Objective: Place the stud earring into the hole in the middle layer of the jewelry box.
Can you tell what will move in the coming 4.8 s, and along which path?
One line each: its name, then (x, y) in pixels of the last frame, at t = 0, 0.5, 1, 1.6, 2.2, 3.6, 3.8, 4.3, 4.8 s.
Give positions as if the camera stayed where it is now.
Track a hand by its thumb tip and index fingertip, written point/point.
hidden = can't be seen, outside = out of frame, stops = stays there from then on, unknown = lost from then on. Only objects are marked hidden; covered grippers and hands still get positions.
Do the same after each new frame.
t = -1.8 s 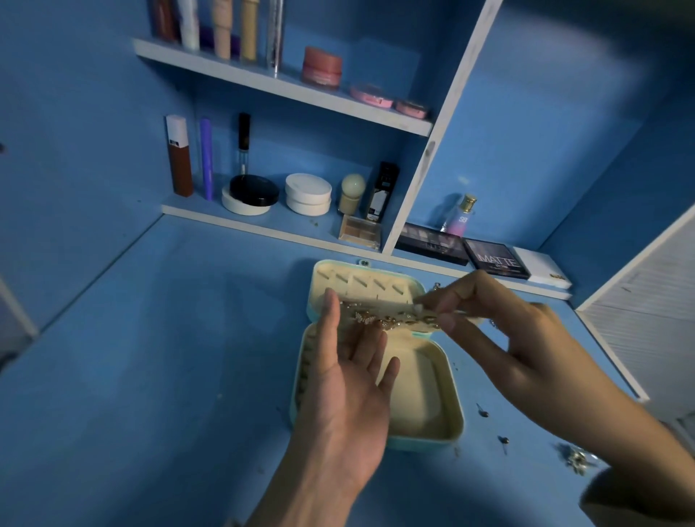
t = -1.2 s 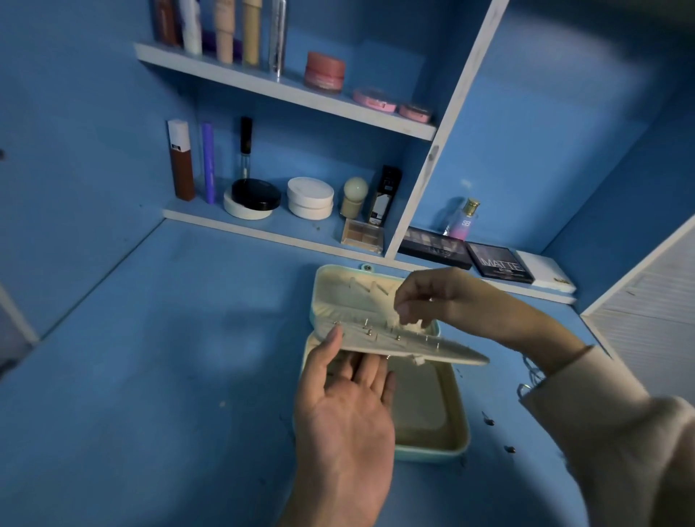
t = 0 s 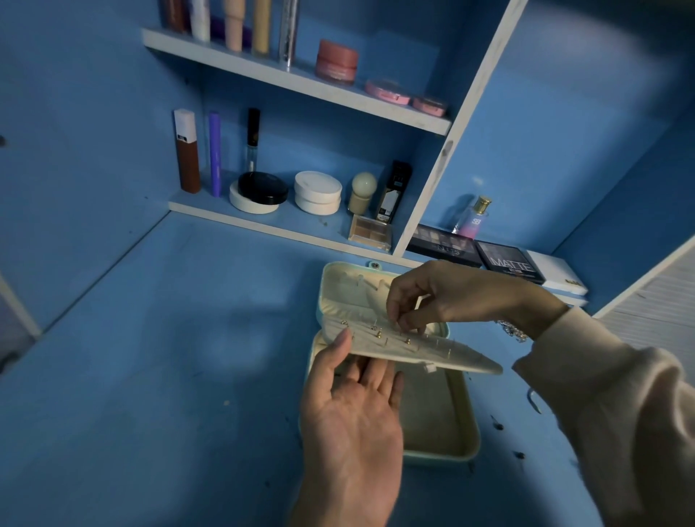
cream earring panel of the jewelry box: (407, 347) (408, 349) (411, 340) (405, 301) (391, 285) stops
small dark stud earring: (519, 455) (519, 455) (519, 455) (519, 455) (519, 455) (444, 342) (424, 331) (416, 318) (416, 320)
left hand: (362, 356)/(379, 313) (361, 351)/(374, 313) (360, 347)/(378, 311) (343, 314)/(382, 317) (329, 292)/(340, 269) (326, 293)/(331, 261) (326, 295)/(334, 264) stops
right hand: (401, 324)/(392, 326) (395, 326)/(391, 331) (458, 324)/(431, 319) (463, 328)/(452, 317) (448, 312)/(437, 295) (443, 343)/(440, 340) (427, 329)/(424, 330) (415, 318)/(416, 316) (466, 312)/(458, 311)

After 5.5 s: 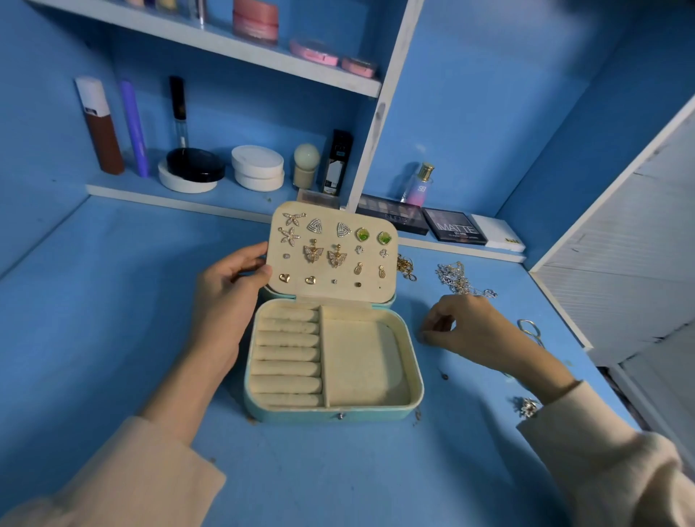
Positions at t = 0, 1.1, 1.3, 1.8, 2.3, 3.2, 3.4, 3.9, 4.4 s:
cream earring panel of the jewelry box: (331, 253) (334, 251) (337, 251) (340, 260) (350, 309) (337, 309) stops
left hand: (268, 267)/(273, 235) (393, 309)/(383, 283) (377, 306)/(379, 285) (358, 270)/(368, 265) (371, 303)/(368, 287) (357, 321)/(361, 289) (358, 321)/(362, 287) (359, 319)/(355, 285) (358, 321)/(356, 287)
right hand: (417, 335)/(422, 335) (374, 213)/(377, 218) (378, 215)/(381, 221) (399, 240)/(404, 248) (435, 256)/(429, 260) (367, 291)/(364, 294) (365, 293)/(362, 295) stops

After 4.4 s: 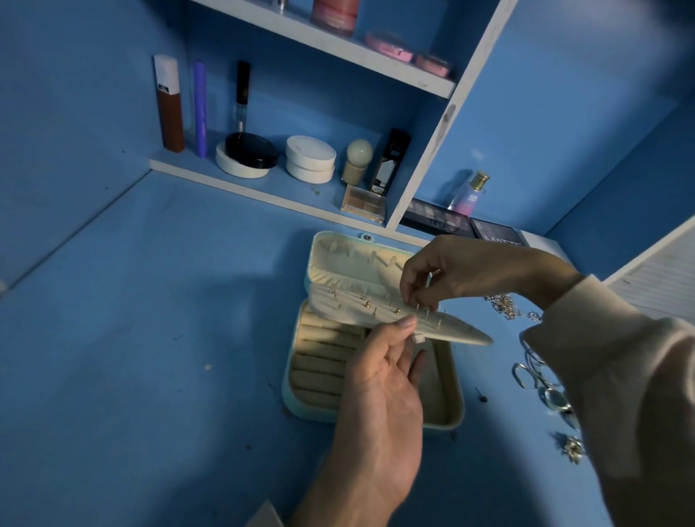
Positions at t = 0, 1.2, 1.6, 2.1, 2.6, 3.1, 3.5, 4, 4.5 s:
cream earring panel of the jewelry box: (391, 314) (399, 278) (392, 255) (384, 252) stops
small dark stud earring: (482, 398) (482, 398) (482, 398) (482, 398) (483, 402) (458, 333) (427, 298) (423, 304) (422, 295)
left hand: (417, 331)/(408, 293) (405, 300)/(406, 298) (324, 255)/(326, 224) (321, 256)/(331, 231) (320, 255)/(335, 230) stops
right hand: (411, 300)/(404, 306) (450, 304)/(440, 290) (442, 286)/(437, 283) (466, 336)/(465, 331) (476, 403)/(485, 394) (459, 330)/(463, 333) (433, 299)/(433, 302) (427, 302)/(429, 306) (425, 292)/(430, 301)

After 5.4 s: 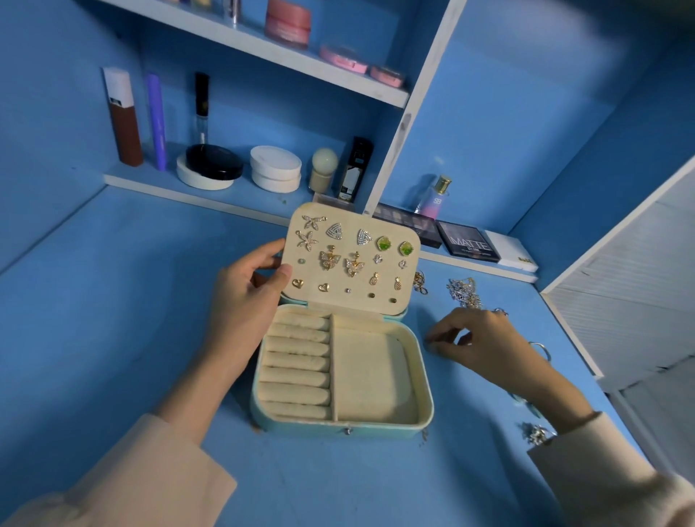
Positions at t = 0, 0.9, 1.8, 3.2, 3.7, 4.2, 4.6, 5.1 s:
cream earring panel of the jewelry box: (349, 260) (348, 259) (349, 260) (357, 263) (368, 306) (359, 325) stops
left hand: (289, 265)/(298, 236) (290, 265)/(295, 234) (292, 263)/(298, 235) (403, 323)/(412, 311) (410, 299)/(408, 298) (414, 346)/(414, 318) (424, 354)/(413, 323) (414, 348)/(413, 330)
right hand: (429, 347)/(425, 344) (433, 349)/(425, 349) (429, 346)/(425, 348) (419, 245)/(421, 251) (458, 302)/(451, 306) (414, 303)/(407, 303) (407, 306)/(398, 307) (404, 306)/(397, 308)

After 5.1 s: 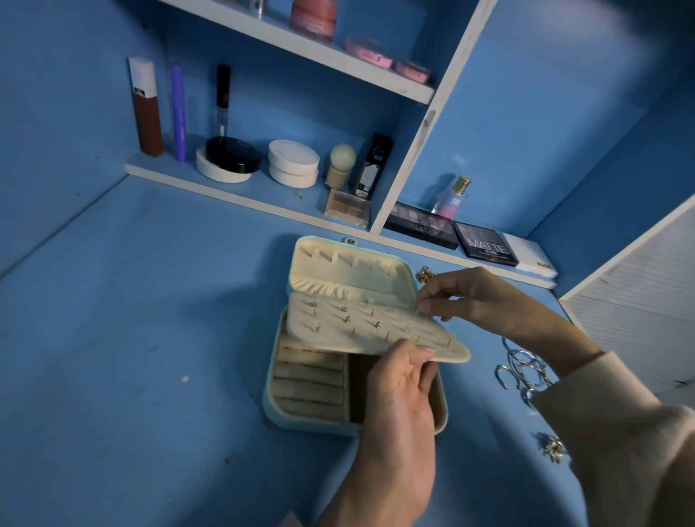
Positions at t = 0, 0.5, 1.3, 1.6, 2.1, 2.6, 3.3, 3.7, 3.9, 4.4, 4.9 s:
cream earring panel of the jewelry box: (372, 328) (372, 328) (373, 329) (374, 328) (377, 324) (377, 273) (370, 260) stops
left hand: (432, 351)/(432, 333) (443, 355)/(433, 326) (435, 355)/(434, 322) (436, 355)/(435, 325) (461, 344)/(441, 313) (435, 344)/(419, 304) (312, 280)/(311, 245) (312, 279)/(310, 244) stops
right hand: (420, 308)/(413, 309) (414, 313)/(410, 316) (411, 311)/(412, 318) (421, 310)/(411, 315) (439, 340)/(439, 327) (437, 293)/(438, 297) (407, 298)/(418, 272) (407, 299)/(419, 273) (407, 298)/(420, 269) (417, 302)/(418, 272) (413, 299)/(422, 279)

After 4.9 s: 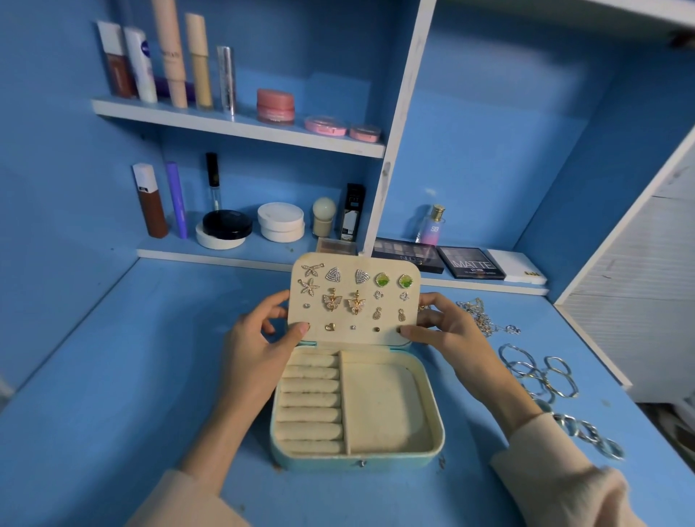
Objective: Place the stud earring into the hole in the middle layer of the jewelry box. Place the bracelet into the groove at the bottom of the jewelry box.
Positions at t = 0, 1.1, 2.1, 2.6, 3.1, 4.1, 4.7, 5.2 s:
cream earring panel of the jewelry box: (354, 300) (351, 303) (346, 313) stops
thin silver bangle bracelet: (517, 359) (517, 359) (517, 359) (510, 360) (431, 336) (363, 381) stops
thin silver bangle bracelet: (526, 376) (526, 376) (526, 376) (526, 376) hidden hidden (521, 376) (438, 342)
left hand: (306, 325)/(297, 291) (291, 322)/(292, 287) (290, 326)/(282, 291) (289, 326)/(279, 290) (292, 326)/(283, 291) (292, 325)/(281, 291) (299, 327)/(284, 292) (291, 325)/(281, 291)
right hand: (401, 328)/(405, 309) (410, 321)/(399, 297) (489, 327)/(482, 324) (518, 352)/(521, 356) (447, 317)/(444, 320) (439, 352)/(431, 337) (522, 360)/(518, 362) (451, 326)/(449, 322)

